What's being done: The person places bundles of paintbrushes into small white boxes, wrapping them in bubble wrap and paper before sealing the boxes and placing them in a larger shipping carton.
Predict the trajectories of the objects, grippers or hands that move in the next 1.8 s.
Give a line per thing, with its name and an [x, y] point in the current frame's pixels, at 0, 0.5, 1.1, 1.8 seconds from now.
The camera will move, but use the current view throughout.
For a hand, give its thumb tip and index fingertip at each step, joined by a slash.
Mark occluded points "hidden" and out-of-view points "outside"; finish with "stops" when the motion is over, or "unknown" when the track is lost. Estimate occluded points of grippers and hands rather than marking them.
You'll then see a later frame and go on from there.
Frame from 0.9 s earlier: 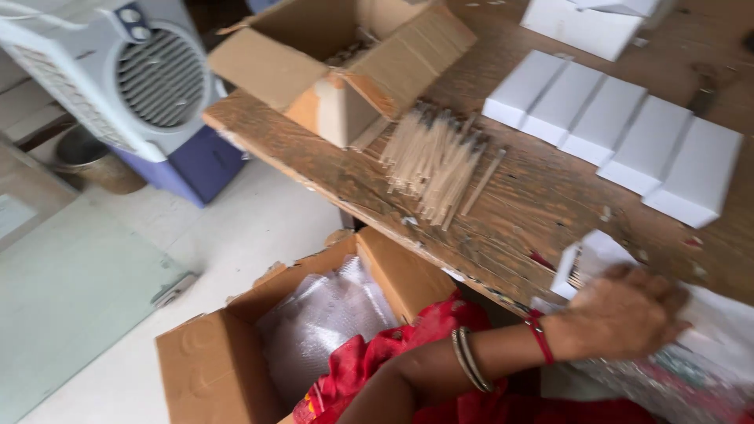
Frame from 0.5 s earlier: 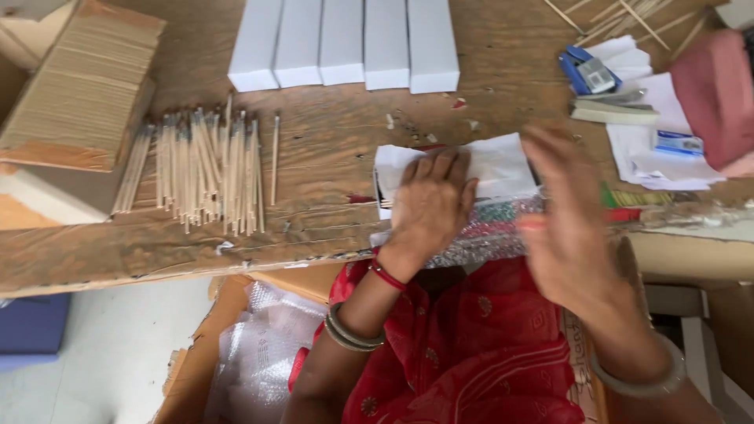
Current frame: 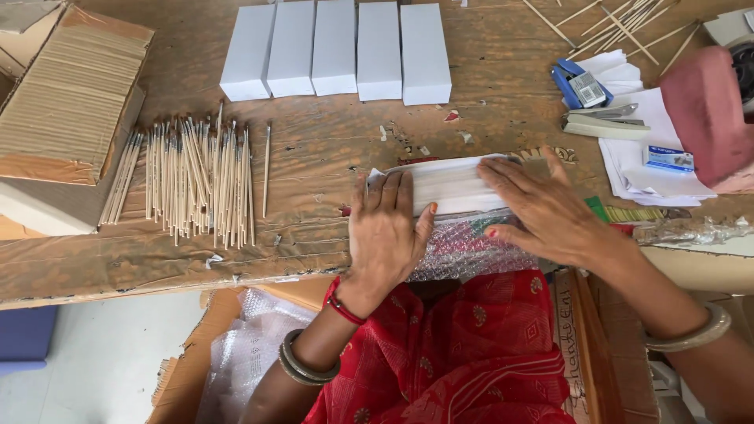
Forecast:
clear bubble wrap sheet: [459, 247] [465, 237] [458, 187] [477, 186]
left hand: [428, 204]/[404, 171] [405, 241]/[401, 184] [399, 177]/[384, 149] [477, 219]/[448, 157]
right hand: [487, 232]/[483, 165] [515, 236]/[490, 171] [501, 163]/[505, 154] [517, 163]/[497, 165]

